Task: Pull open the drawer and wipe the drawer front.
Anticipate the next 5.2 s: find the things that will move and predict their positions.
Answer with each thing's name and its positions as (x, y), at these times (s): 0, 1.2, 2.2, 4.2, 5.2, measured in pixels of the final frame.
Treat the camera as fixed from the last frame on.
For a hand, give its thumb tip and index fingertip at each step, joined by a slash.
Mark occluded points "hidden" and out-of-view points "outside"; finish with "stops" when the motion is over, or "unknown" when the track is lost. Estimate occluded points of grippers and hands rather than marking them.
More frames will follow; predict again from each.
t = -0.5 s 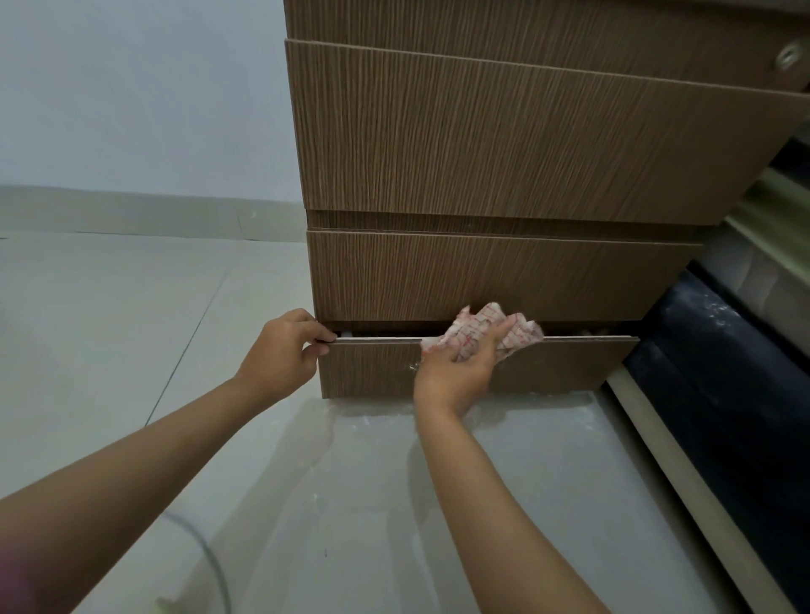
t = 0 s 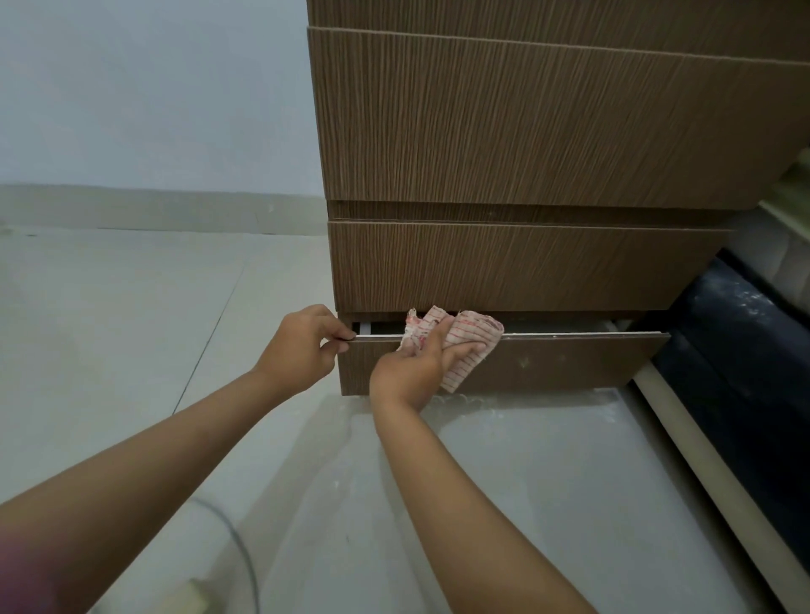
pink and white patterned cloth: (456, 342) (584, 336) (649, 338) (602, 351) (490, 377)
right hand: (410, 345)/(449, 313) (547, 331)/(577, 322) (635, 330)/(664, 323) (594, 356)/(622, 354) (463, 371)/(504, 370)

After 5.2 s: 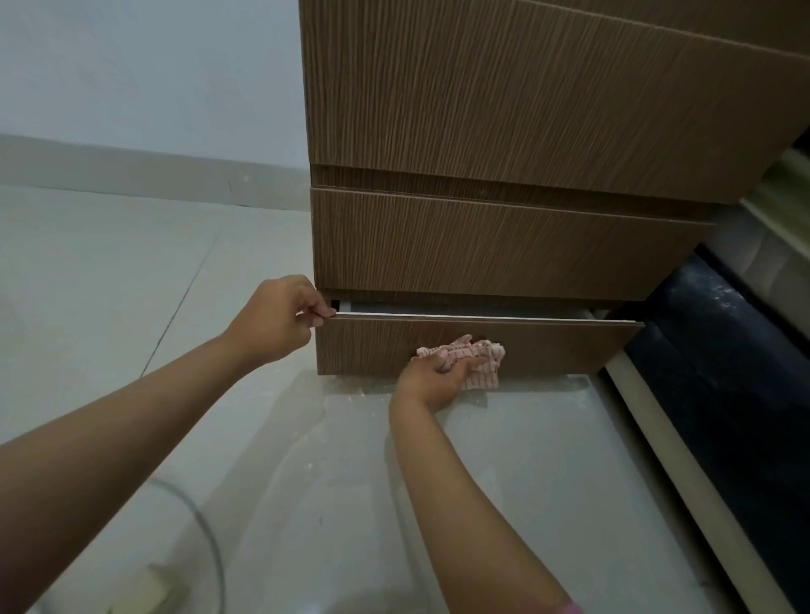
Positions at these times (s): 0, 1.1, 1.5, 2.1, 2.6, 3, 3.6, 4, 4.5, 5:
pink and white patterned cloth: (471, 361) (374, 353) (408, 362) (430, 327) (421, 327) (363, 339) (372, 373) (434, 342) (565, 120) hidden
brown wood-grain drawer: (471, 342) (487, 347) (483, 345) (483, 336) (477, 335) (478, 335) (478, 335) (478, 335) (478, 335) hidden
left hand: (312, 319)/(329, 312) (312, 314)/(326, 307) (309, 314)/(326, 309) (308, 302)/(324, 297) (317, 308)/(324, 292) (342, 315)/(351, 293) (355, 342)/(363, 337) (409, 323)/(416, 309) (529, 76)/(554, 53) unknown
right hand: (444, 354)/(485, 355) (337, 341)/(396, 335) (372, 352)/(429, 348) (395, 327)/(454, 314) (404, 343)/(435, 325) (362, 353)/(371, 330) (387, 366)/(381, 345) (459, 318)/(457, 297) (609, 91)/(594, 87) unknown

